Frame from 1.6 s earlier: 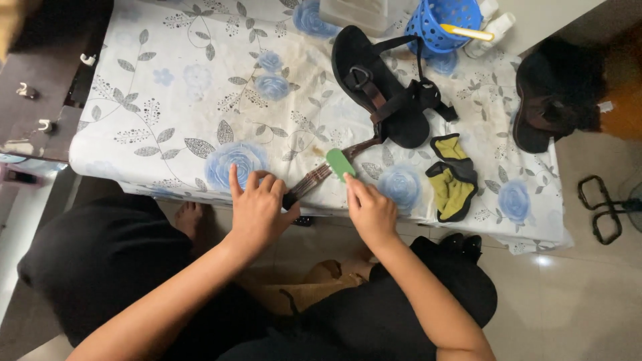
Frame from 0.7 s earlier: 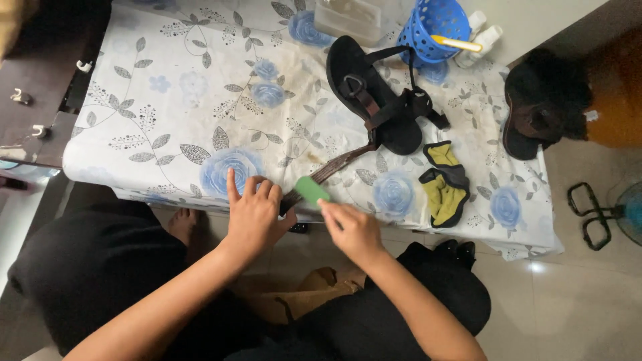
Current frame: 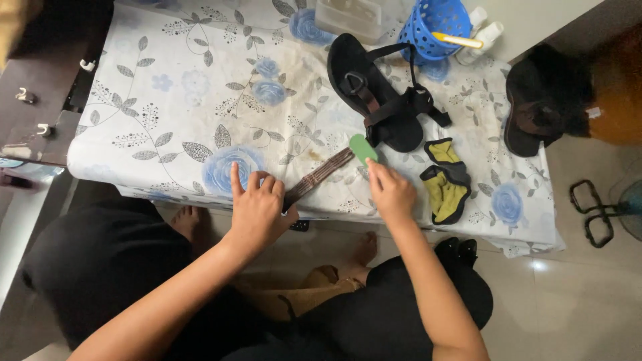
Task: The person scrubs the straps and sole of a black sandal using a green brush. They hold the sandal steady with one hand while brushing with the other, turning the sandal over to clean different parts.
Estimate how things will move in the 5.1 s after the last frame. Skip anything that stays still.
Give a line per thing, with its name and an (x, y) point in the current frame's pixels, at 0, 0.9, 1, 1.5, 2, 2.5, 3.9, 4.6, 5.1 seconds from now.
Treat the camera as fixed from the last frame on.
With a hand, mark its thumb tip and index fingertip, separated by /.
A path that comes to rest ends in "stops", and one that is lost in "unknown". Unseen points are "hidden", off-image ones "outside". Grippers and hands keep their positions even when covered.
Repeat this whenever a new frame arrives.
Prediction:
green scrub brush: (366, 154) (331, 188) (339, 183) (331, 192) (346, 175) (341, 174) (370, 157) (371, 159) (337, 172)
left hand: (289, 207)/(277, 195) (290, 210)/(277, 197) (291, 210)/(278, 198) (305, 208)/(300, 174) (306, 198)/(302, 184) (304, 197)/(302, 182) stops
right hand: (370, 172)/(366, 165) (338, 204)/(334, 201) (347, 199)/(343, 196) (342, 206)/(336, 201) (350, 191)/(346, 190) (345, 187)/(341, 184) (373, 172)/(369, 160) (370, 177)/(367, 164) (346, 183)/(338, 171)

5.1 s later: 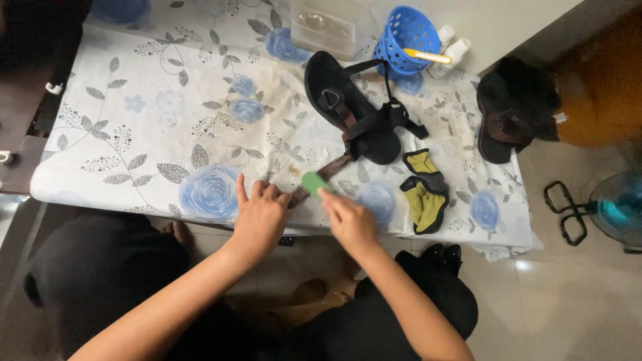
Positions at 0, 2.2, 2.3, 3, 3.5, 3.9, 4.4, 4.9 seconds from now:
green scrub brush: (320, 189) (358, 190) (358, 190) (350, 179) (326, 184) (330, 181) (336, 175) (306, 200)

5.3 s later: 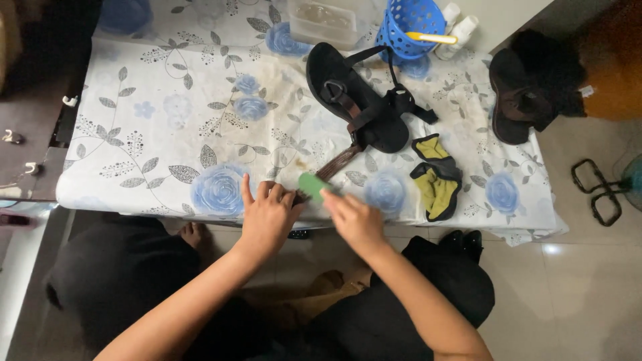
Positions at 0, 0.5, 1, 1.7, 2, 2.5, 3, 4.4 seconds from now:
green scrub brush: (318, 190) (353, 159) (324, 182) (340, 166) (351, 157) (338, 169) (315, 197) (335, 174)
right hand: (326, 205)/(320, 194) (359, 173)/(359, 161) (330, 196)/(325, 187) (342, 181)/(341, 173) (356, 172)/(355, 161) (341, 183)/(339, 175) (320, 212)/(318, 203) (340, 191)/(337, 182)

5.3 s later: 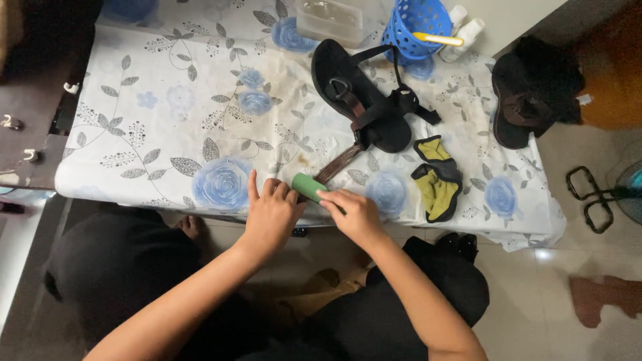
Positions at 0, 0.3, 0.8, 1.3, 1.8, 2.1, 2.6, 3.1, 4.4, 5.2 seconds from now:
green scrub brush: (314, 192) (373, 152) (369, 159) (362, 80) (343, 64) (499, 140) (392, 179) (335, 121) (352, 5) (323, 192)
black sandal with long brown strap: (361, 96) (361, 94) (354, 96) (352, 94) (360, 77) (441, 104) (429, 156) (420, 142) (434, 152) (424, 142)
left hand: (301, 205)/(293, 196) (301, 205)/(294, 192) (290, 186)/(291, 193) (295, 196)/(293, 201) (292, 196)/(289, 201) (297, 180)/(296, 192) (294, 191)/(295, 195) (297, 193)/(296, 199) (299, 200)/(300, 193) (300, 198)/(295, 188)
right hand: (321, 202)/(316, 196) (374, 160)/(374, 152) (369, 170)/(373, 153) (358, 97)/(372, 83) (339, 79)/(360, 58) (465, 127)/(510, 144) (391, 189)/(418, 153) (331, 138)/(343, 112) (368, 21)/(356, 10) (327, 210)/(321, 198)

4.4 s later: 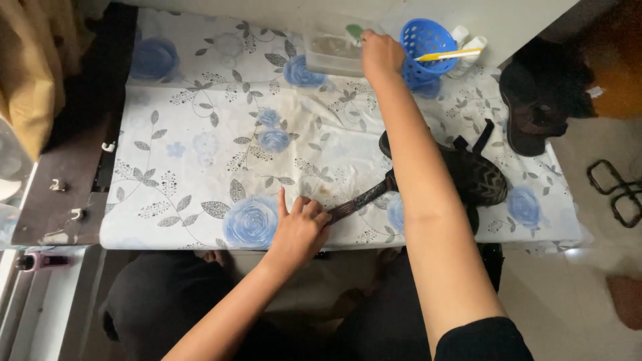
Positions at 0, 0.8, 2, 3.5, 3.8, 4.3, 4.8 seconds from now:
green scrub brush: (357, 34) (347, 215) (388, 196) (381, 187) (375, 190) (365, 203) (342, 222)
black sandal with long brown strap: (454, 168) (442, 159) (443, 164) (437, 161) (436, 161) (445, 165) (451, 168)
right hand: (373, 47)/(361, 38) (352, 232)/(346, 222) (391, 215)/(388, 204) (385, 205)/(383, 194) (375, 210)/(373, 199) (366, 224)/(362, 211) (348, 243)/(344, 234)

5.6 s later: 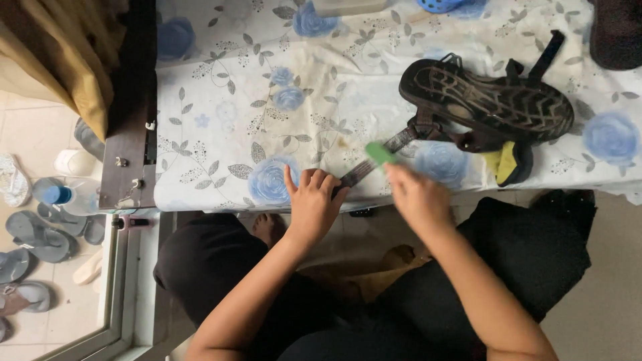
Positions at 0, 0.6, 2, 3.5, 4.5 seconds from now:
green scrub brush: (384, 157) (364, 169) (407, 137) (411, 118) (372, 171)
left hand: (343, 189)/(335, 187) (342, 187)/(334, 185) (340, 189)/(332, 186) (334, 175)/(330, 179) (330, 151)/(328, 157)
right hand: (389, 178)/(385, 169) (367, 191)/(362, 181) (405, 161)/(403, 148) (419, 135)/(421, 129) (378, 181)/(385, 165)

